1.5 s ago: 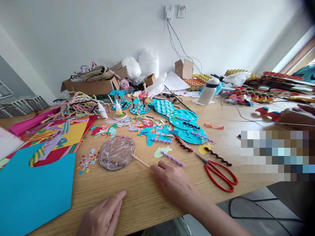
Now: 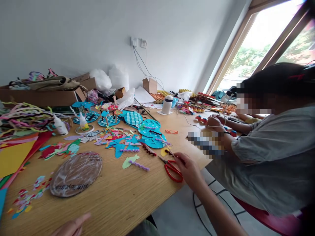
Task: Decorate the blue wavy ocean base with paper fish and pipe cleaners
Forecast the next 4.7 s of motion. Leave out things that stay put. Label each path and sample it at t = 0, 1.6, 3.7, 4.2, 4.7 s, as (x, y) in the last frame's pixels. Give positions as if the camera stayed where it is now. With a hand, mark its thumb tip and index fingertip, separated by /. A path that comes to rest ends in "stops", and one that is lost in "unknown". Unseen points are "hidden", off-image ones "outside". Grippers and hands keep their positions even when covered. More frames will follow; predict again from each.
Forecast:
blue paper sheet with curved cutout: (2, 200) (2, 200) hidden hidden outside
round cardboard disc: (77, 174) (77, 174) (77, 174) (80, 177) (67, 178)
long thin wooden stick: (170, 150) (177, 149) (181, 153) stops
right hand: (175, 158)/(171, 157) (180, 149)/(179, 148) (79, 150)/(80, 146) (76, 154)/(77, 151) (102, 139)/(92, 146)

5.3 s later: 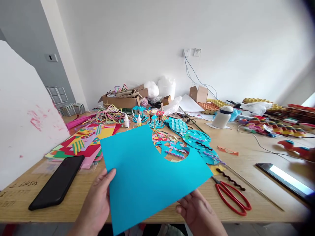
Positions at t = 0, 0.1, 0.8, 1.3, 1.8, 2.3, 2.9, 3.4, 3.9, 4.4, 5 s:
blue paper sheet with curved cutout: (145, 177) (148, 181) (155, 178) (163, 163) (161, 167) (153, 169) (151, 162) (149, 163) (148, 163) (148, 163) (151, 163)
left hand: (118, 168)/(114, 164) (121, 170)/(117, 167) (119, 148)/(123, 146) (142, 144)/(143, 140) (138, 146)/(135, 134) (127, 158)/(129, 152) (128, 155)/(130, 150) (126, 153)/(129, 151) (124, 153)/(128, 152) (126, 154)/(129, 150) (145, 165)/(142, 148)
right hand: (196, 195)/(181, 186) (183, 192)/(179, 196) (180, 193)/(173, 178) (200, 165)/(191, 156) (180, 170)/(177, 161) (168, 169)/(166, 161) (167, 161)/(165, 154) (166, 160)/(164, 154) (165, 161)/(164, 155) (164, 161)/(163, 156) (164, 162)/(163, 157)

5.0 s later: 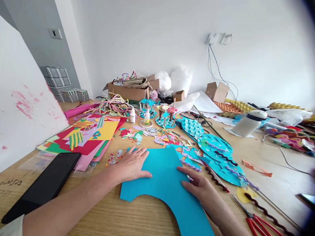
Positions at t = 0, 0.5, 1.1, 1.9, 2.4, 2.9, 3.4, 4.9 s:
blue paper sheet with curved cutout: (162, 178) (163, 178) (164, 182) (167, 184) (161, 182) (161, 182) (159, 180) (153, 179)
left hand: (153, 177)/(150, 152) (153, 177)/(151, 154) (157, 177)/(158, 161) (160, 187)/(160, 165) (153, 186)/(155, 161) (152, 188)/(155, 161) (152, 185)/(155, 162) (144, 154)/(146, 148)
right hand: (180, 179)/(175, 168) (180, 181)/(175, 169) (181, 182)/(175, 169) (189, 185)/(181, 173) (156, 204)/(151, 181) (157, 202)/(151, 181) (152, 175)/(150, 168) (155, 151)/(154, 149)

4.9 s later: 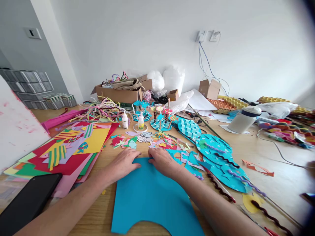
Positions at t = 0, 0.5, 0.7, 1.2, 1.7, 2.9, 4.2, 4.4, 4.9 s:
blue paper sheet with curved cutout: (150, 195) (151, 195) (152, 194) (152, 193) (155, 197) (157, 198) hidden hidden hidden
left hand: (138, 165)/(141, 157) (139, 162)/(142, 155) (139, 162)/(143, 154) (139, 162)/(143, 155) (142, 174)/(146, 165) (126, 219)/(132, 193) (98, 207)/(115, 184) (96, 208)/(116, 183) (92, 212)/(115, 183)
right hand: (151, 161)/(150, 158) (149, 159)/(149, 157) (149, 158)/(149, 157) (148, 158)/(148, 155) (142, 194)/(144, 169) (134, 187)/(136, 164) unknown

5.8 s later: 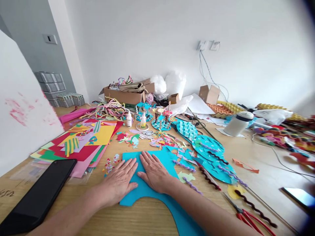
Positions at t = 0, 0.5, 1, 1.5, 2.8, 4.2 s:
left hand: (136, 183)/(138, 165) (137, 181)/(138, 163) (135, 184)/(135, 165) (125, 205)/(131, 186) (111, 191)/(114, 171) (138, 193)/(138, 163)
right hand: (137, 173)/(139, 156) (137, 173)/(139, 155) (135, 172)/(138, 155) (127, 175)/(129, 157) (141, 155)/(143, 153) (136, 189)/(139, 163)

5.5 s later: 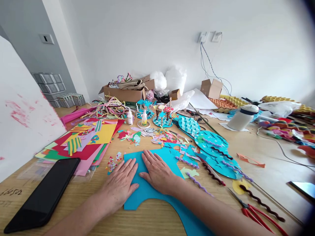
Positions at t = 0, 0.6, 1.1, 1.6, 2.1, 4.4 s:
blue paper sheet with curved cutout: (157, 180) (156, 179) (158, 179) (158, 180) (157, 180) (187, 124)
left hand: (137, 185)/(138, 165) (139, 183)/(139, 164) (140, 184)/(140, 164) (110, 174)/(115, 165) (116, 174)/(122, 169) (118, 145)/(124, 136)
right hand: (138, 174)/(140, 156) (138, 177)/(141, 157) (137, 175)/(140, 156) (155, 167)/(153, 154) (158, 175)/(154, 164) (149, 148)/(145, 152)

